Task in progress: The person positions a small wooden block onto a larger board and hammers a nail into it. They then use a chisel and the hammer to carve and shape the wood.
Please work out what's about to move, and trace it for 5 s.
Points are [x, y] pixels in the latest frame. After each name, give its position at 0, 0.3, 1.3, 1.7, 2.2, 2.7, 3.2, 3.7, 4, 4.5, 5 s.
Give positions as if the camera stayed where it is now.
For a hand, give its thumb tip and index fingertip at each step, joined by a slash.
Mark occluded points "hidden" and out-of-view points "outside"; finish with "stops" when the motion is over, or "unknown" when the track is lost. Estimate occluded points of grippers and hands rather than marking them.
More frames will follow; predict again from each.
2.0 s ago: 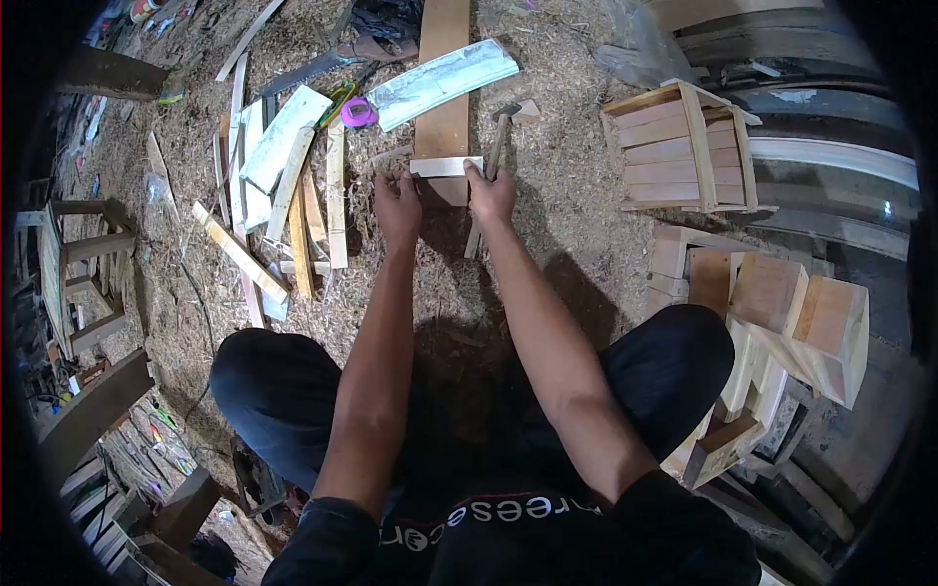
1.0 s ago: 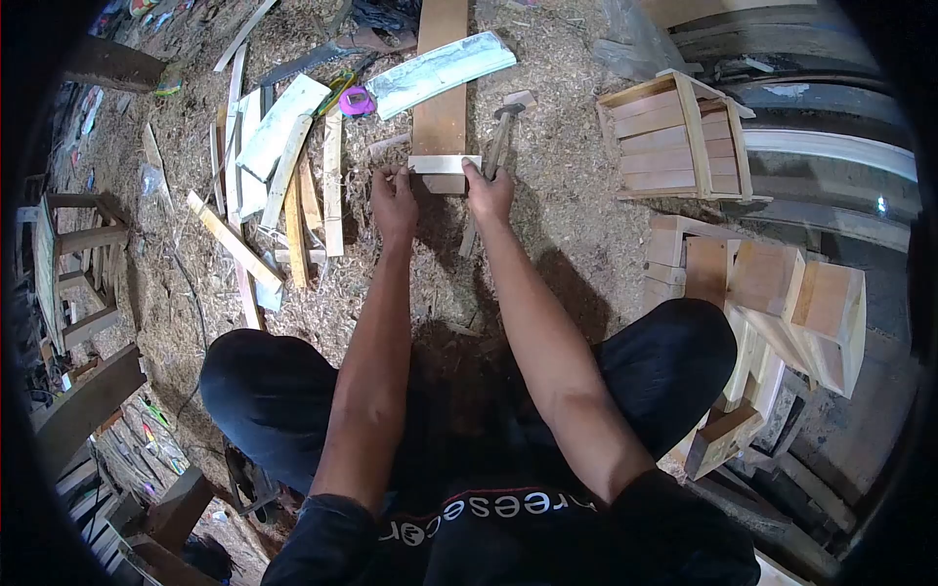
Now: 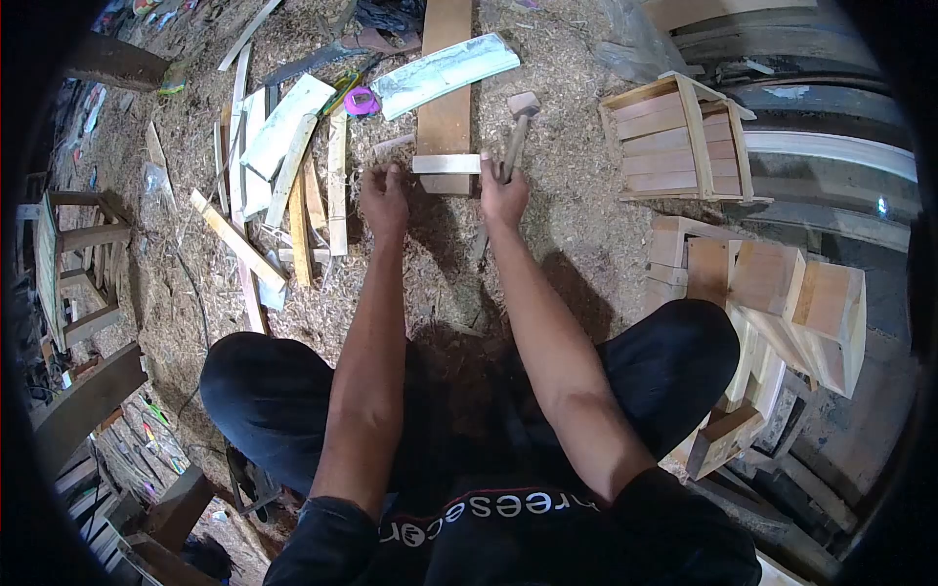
wooden-handled claw hammer: [511, 154] [518, 150] [457, 127] stops
left hand: [398, 166]/[396, 166] [408, 156]/[406, 157] [396, 153]/[384, 149] [401, 162]/[393, 158] [399, 189]/[396, 176] [407, 179]/[403, 171] [389, 186]/[382, 172] [407, 188]/[405, 175] [386, 161]/[381, 163] [407, 157]/[403, 150] [421, 160]/[418, 155]
right hand: [482, 157]/[494, 174] [492, 158]/[505, 169] [454, 167]/[467, 152] stops

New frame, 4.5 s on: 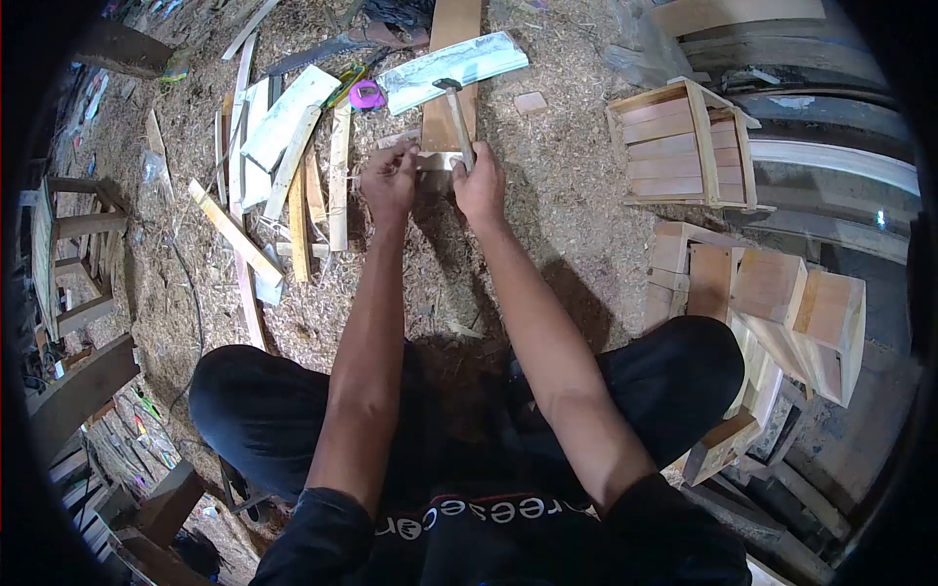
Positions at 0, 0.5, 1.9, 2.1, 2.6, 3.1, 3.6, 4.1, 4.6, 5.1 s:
wooden-handled claw hammer: [459, 125] [460, 127] [443, 158] [440, 179] [442, 190] [446, 191] [525, 140] [535, 79] [537, 130] [489, 171]
short pale wooden slat: [446, 161] [453, 160] [441, 150] [433, 144] [428, 143] [424, 143] [441, 138] [462, 139] stops
small square wood offcut: [529, 103] [529, 103] [529, 103] [529, 103] [529, 103] [529, 103] [529, 103] [525, 101] [520, 154] [456, 205]
left hand: [412, 152]/[408, 145] [426, 156]/[423, 151] [424, 164]/[420, 157] [422, 165]/[420, 157] [423, 168]/[419, 155] [422, 165]/[422, 160] [425, 169]/[405, 154] [431, 165]/[419, 157] [433, 178]/[435, 174] [413, 176]/[418, 173]
right hand: [458, 165]/[472, 148] [458, 164]/[472, 148] [443, 204]/[459, 178] [449, 230]/[463, 195] [455, 248]/[468, 216] [453, 241]/[466, 215] [499, 170]/[508, 177] [521, 116]/[544, 103] [514, 167]/[538, 156] [454, 195]/[472, 195]

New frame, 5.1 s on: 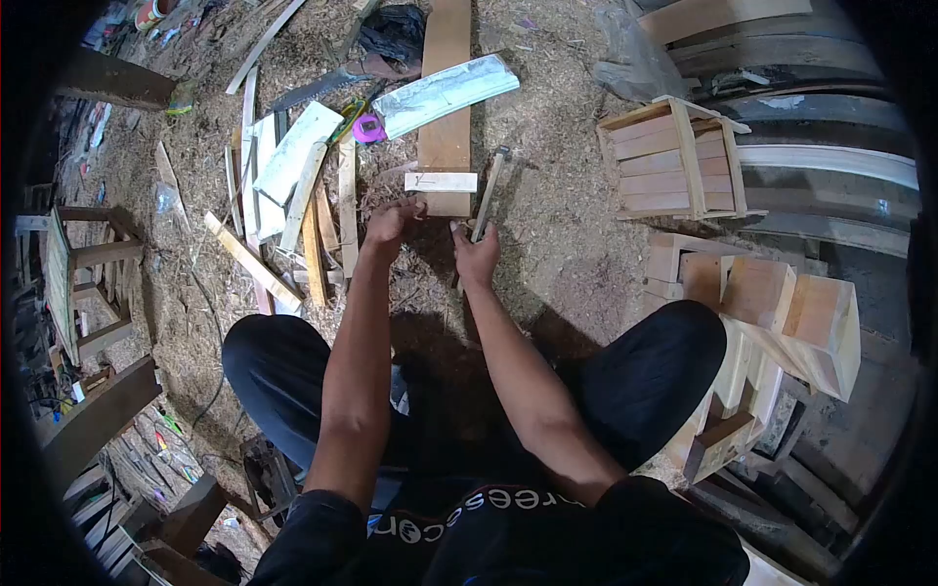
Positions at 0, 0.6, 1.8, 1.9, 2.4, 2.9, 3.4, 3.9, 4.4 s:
wooden-handled claw hammer: [487, 198] [511, 204] [517, 168] [517, 169] [522, 167] [517, 165] [512, 168] [467, 219] [463, 218]
short pale wooden slat: [441, 182] [441, 182] [469, 190] [470, 188] [471, 189] [472, 186] [462, 185] [451, 178] [452, 179]
left hand: [417, 206]/[421, 203] [448, 207]/[448, 204] [437, 191]/[431, 186] [438, 191]/[433, 186] [438, 194]/[423, 179] [450, 196]/[445, 190] [451, 196]/[443, 193] [443, 195]/[440, 190] [442, 200]/[440, 193]
right hand: [456, 222]/[473, 221] [489, 224]/[494, 221] [492, 187]/[510, 191] [492, 187]/[510, 191] [490, 189]/[515, 190] [489, 190]/[513, 188] [507, 196]/[517, 193] [471, 271]/[478, 260] [471, 271]/[478, 257]

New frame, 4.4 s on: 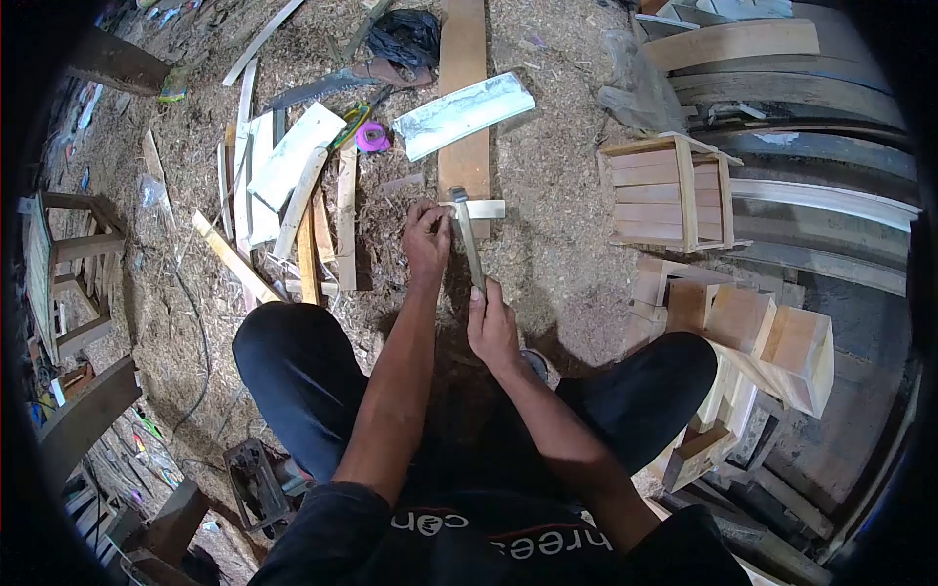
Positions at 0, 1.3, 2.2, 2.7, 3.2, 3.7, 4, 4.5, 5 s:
wooden-handled claw hammer: [469, 240] [472, 175] [475, 238] [473, 246] [468, 244] [471, 240] [473, 252] [479, 255] [471, 264]
left hand: [445, 218]/[444, 211] [439, 211]/[434, 192] [445, 220]/[449, 196] [445, 217]/[450, 191] [445, 216]/[449, 192] [447, 216]/[448, 194] [448, 220]/[450, 198] [448, 215]/[450, 192] [445, 213]/[448, 190]
right hand: [475, 294]/[481, 280] [473, 217]/[491, 198] [471, 289]/[479, 276] [475, 295]/[485, 282] [475, 296]/[486, 276] [476, 296]/[488, 275] [479, 299]/[488, 285] [471, 288]/[476, 282] [471, 284]/[452, 291]

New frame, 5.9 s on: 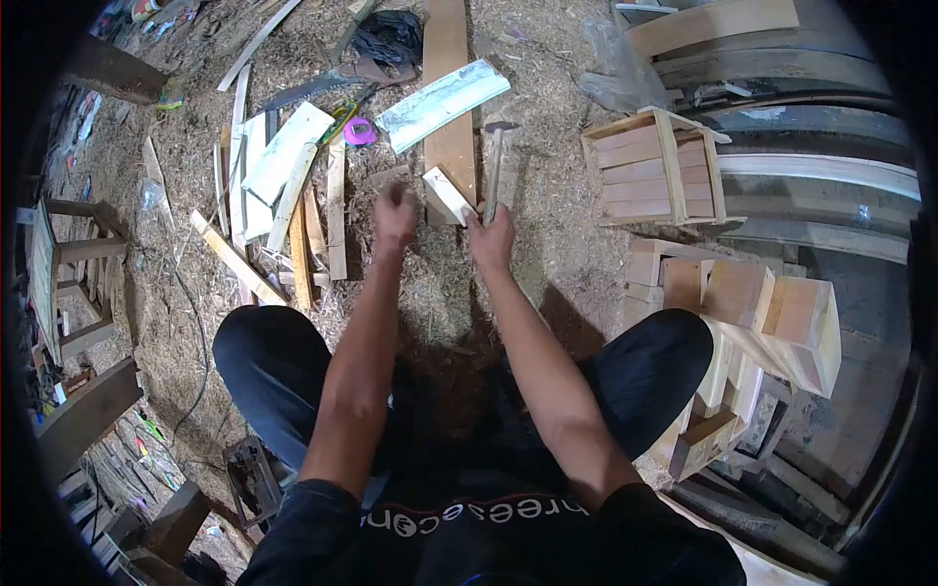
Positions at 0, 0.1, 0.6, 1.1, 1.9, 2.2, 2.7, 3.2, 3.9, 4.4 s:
wooden-handled claw hammer: [494, 173] [487, 181] [486, 200] [467, 205] [465, 211] [482, 193] [479, 201] [454, 213] [484, 197] [477, 176]
short pale wooden slat: [450, 195] [449, 197] [448, 184] [442, 187] [441, 188] [443, 187] [440, 186] [429, 196] [438, 187] [446, 189]
left hand: [413, 190]/[397, 175] [435, 197]/[416, 183] [453, 198]/[443, 174] [445, 201]/[434, 182] [444, 200]/[432, 181] [449, 201]/[434, 181] [441, 189]/[429, 181] [435, 199]/[436, 202] [443, 192]/[426, 184] [440, 184]/[448, 176]
right hand: [468, 211]/[485, 211] [462, 219]/[478, 220] [477, 235]/[485, 240] [471, 252]/[481, 249] [472, 255]/[483, 252] [474, 232]/[484, 238] [479, 236]/[488, 250] [474, 245]/[485, 255] [480, 237]/[487, 240] [460, 225]/[488, 212]

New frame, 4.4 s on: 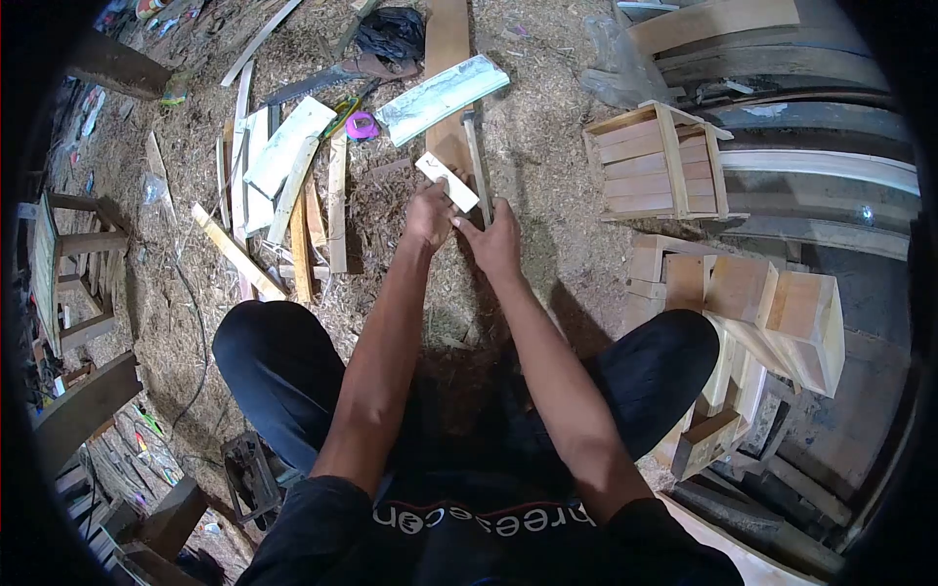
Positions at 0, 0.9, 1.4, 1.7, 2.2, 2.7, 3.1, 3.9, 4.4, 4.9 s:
wooden-handled claw hammer: [478, 168] [496, 162] [495, 162] [492, 165] [491, 163] [490, 163] [475, 194] [446, 213] [455, 215] [445, 218]
left hand: [441, 177]/[449, 169] [433, 200]/[425, 178] [435, 203]/[429, 179] [432, 202]/[425, 181] [435, 203]/[426, 181] [436, 203]/[431, 182] stops
right hand: [460, 217]/[489, 204] [481, 195]/[494, 190] [480, 195]/[494, 189] [476, 198]/[491, 190] [475, 196]/[488, 189] [475, 196]/[489, 189] [473, 240]/[483, 233] [458, 269]/[469, 242] [468, 272]/[478, 250] [463, 266]/[476, 235]

